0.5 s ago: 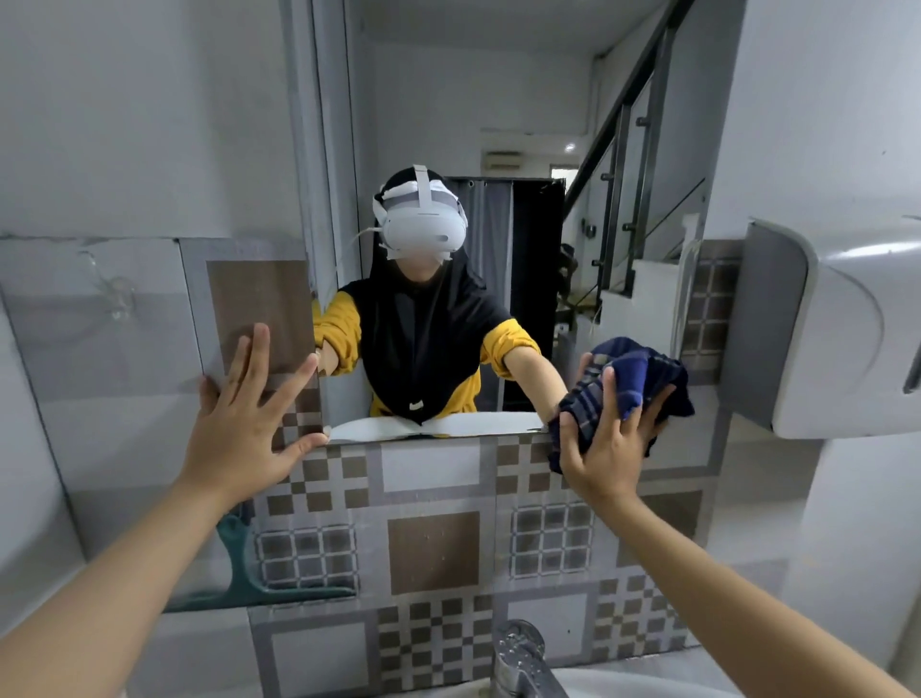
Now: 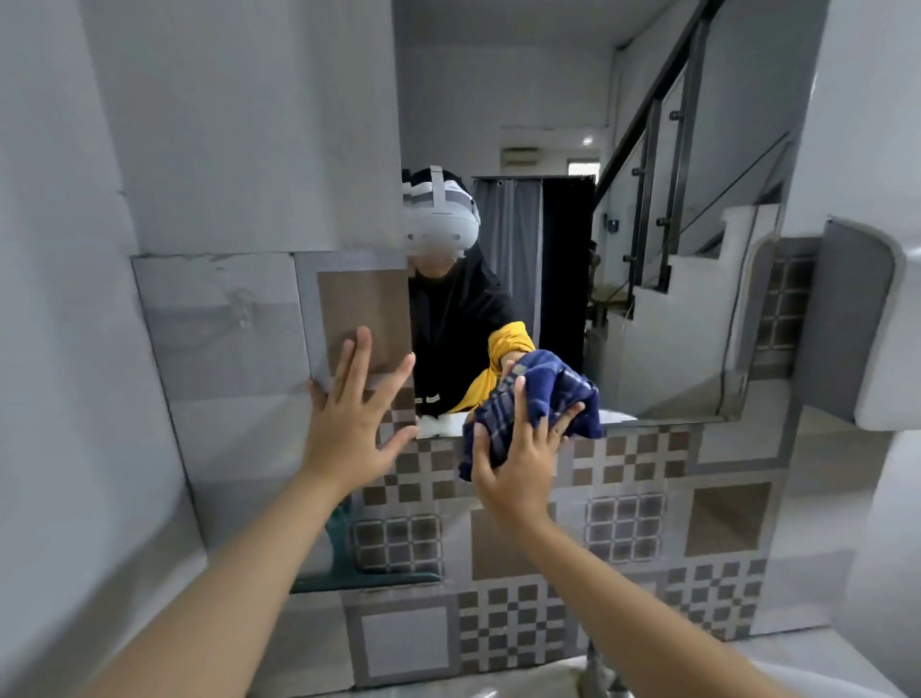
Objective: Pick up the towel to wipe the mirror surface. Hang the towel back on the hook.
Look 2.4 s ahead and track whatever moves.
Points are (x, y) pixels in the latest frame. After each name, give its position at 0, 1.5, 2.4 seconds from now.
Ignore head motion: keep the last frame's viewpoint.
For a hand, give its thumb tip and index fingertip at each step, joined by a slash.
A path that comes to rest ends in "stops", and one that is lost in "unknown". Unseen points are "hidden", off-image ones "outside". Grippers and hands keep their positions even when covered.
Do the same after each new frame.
dark blue plaid towel: (535, 403) (283, 433) (245, 364)
left hand: (420, 428)/(409, 353) (250, 363)/(258, 335) (206, 299)/(217, 294)
right hand: (479, 423)/(523, 378) (310, 345)/(291, 337) (244, 291)/(258, 294)

